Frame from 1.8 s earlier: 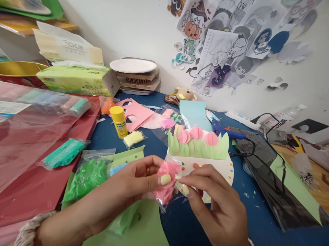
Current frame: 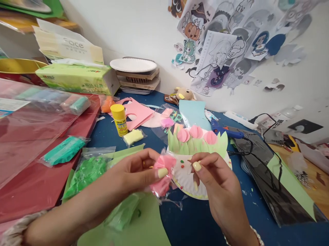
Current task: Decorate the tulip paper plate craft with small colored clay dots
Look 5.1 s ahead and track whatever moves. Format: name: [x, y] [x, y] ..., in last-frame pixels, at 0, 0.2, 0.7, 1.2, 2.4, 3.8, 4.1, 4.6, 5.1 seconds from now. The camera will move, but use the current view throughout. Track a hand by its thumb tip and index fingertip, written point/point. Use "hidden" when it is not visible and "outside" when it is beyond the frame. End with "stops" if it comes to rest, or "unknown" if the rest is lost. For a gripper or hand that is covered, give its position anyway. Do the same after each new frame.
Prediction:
pink clay in clear bag: [163, 174] [152, 162] [139, 148] [139, 146] hidden [127, 150] stops
left hand: [173, 170]/[166, 171] [160, 159]/[151, 158] [143, 145]/[138, 143] [142, 146]/[140, 142] [160, 148]/[159, 140] [188, 148]/[182, 144] [189, 153]/[188, 151] [188, 148]/[184, 149] [185, 156]/[187, 155]
right hand: [198, 167]/[199, 169] [204, 162]/[208, 166] [239, 150]/[233, 151] [239, 155]/[241, 159] [241, 158]/[234, 157] [227, 161]/[227, 159] [231, 157]/[222, 153] [227, 160]/[224, 155] [229, 158]/[222, 155]

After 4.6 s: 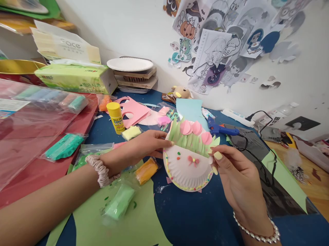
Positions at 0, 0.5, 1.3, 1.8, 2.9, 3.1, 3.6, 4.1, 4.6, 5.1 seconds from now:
tulip paper plate craft: [189, 155] [190, 157] [191, 156] [188, 154] [176, 135] stops
left hand: [180, 144]/[178, 146] [178, 152]/[181, 151] [176, 155]/[185, 144] [170, 153]/[179, 139] [153, 149]/[158, 133] [152, 148]/[157, 133] [155, 150]/[161, 133] [155, 149]/[161, 133] [153, 148]/[160, 138] [155, 148]/[161, 138]
right hand: [216, 154]/[214, 150] [218, 152]/[212, 149] [214, 155]/[211, 151] [206, 163]/[208, 161] [195, 176]/[188, 175] [185, 180]/[186, 182] [184, 172]/[177, 171] [184, 172]/[181, 174] [185, 174]/[179, 175] [184, 173]/[183, 173]

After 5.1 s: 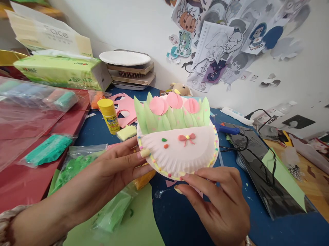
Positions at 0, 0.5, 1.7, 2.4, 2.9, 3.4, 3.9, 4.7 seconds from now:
tulip paper plate craft: [177, 135] [180, 135] [182, 135] [183, 136] [183, 157] [183, 156] [180, 144] [199, 124]
left hand: [153, 151]/[160, 139] [152, 153]/[159, 133] [147, 145]/[152, 133] [148, 147]/[151, 135] [145, 141]/[152, 136] [145, 140]/[152, 134] [136, 131]/[146, 128] [135, 129]/[147, 128]
right hand: [186, 178]/[185, 179] [186, 176]/[184, 182] [227, 143]/[215, 136] [227, 143]/[214, 136] [246, 141]/[216, 134] [238, 142]/[213, 135] [211, 148]/[205, 142] [224, 140]/[216, 138]

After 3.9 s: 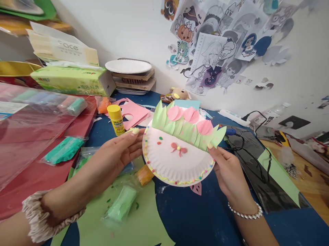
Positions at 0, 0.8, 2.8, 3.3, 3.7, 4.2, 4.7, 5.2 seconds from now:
tulip paper plate craft: [180, 143] [197, 125] [192, 157] [192, 157] [192, 157] [192, 157] [192, 157] [222, 124]
orange clay in clear bag: [144, 175] [144, 175] [147, 154] [143, 143] [132, 144] [138, 146] [147, 148] [147, 148]
left hand: [140, 132]/[149, 130] [140, 131]/[150, 130] [150, 162]/[153, 145] [142, 149]/[146, 132] [136, 147]/[133, 137] [134, 149]/[137, 138] [134, 147]/[136, 138] [136, 143]/[137, 137]
right hand: [208, 147]/[203, 142] [219, 140]/[213, 138] [283, 195]/[274, 181] [239, 139]/[234, 133] [239, 140]/[234, 135] [247, 137]/[241, 133] [216, 147]/[213, 151] [244, 135]/[242, 136]

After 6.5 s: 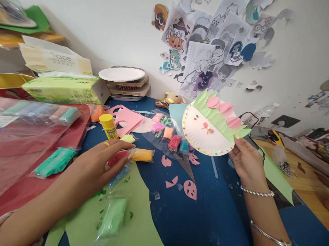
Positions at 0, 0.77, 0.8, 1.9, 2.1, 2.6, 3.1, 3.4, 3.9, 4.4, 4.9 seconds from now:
tulip paper plate craft: [210, 125] [211, 125] [211, 125] [211, 124] [210, 124] [210, 124] [204, 127] [194, 132] [190, 150] [187, 158] [187, 158]
teal-blue clay in small clear bag: [184, 146] [184, 146] [184, 146] hidden hidden [180, 140] [155, 144] [142, 146] [148, 159] [152, 176] [147, 176]
left hand: [130, 154]/[134, 148] [179, 157]/[186, 153] [179, 155]/[185, 152] [191, 149]/[182, 142] [192, 149]/[183, 141] [184, 150]/[175, 146] [155, 155]/[148, 143] [138, 156]/[134, 148] [143, 169]/[143, 156] [146, 174]/[147, 184] [149, 175]/[153, 169]
right hand: [234, 137]/[236, 141] [234, 136]/[235, 140] [234, 136]/[236, 140] [232, 137]/[233, 139] [231, 138]/[232, 138] [231, 138]/[233, 139] [228, 138]/[228, 139] [221, 139]/[220, 140] [215, 143]/[210, 143] [223, 140]/[223, 138] [155, 179]/[148, 168]

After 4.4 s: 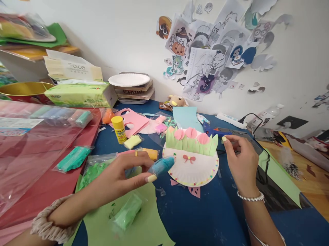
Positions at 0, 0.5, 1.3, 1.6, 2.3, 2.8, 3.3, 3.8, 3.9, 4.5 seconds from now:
teal-blue clay in small clear bag: [161, 166] [158, 169] [159, 166] [160, 168] [157, 166] [160, 159] [161, 160] [162, 161] [163, 160] [160, 161]
left hand: [154, 170]/[155, 180] [156, 171]/[159, 167] [152, 169]/[158, 163] [153, 171]/[161, 164] [146, 174]/[158, 181] [149, 171]/[161, 172] [149, 174]/[159, 165] [152, 169]/[158, 172] [152, 170]/[160, 172] [153, 171]/[154, 166]
right hand: [226, 140]/[225, 138] [162, 174]/[155, 164] [162, 169]/[159, 163] [166, 167]/[163, 175] [162, 173]/[166, 186] [163, 163]/[165, 174] [161, 172]/[157, 179] [165, 169]/[163, 182] [165, 169]/[167, 184] [182, 157]/[177, 164]

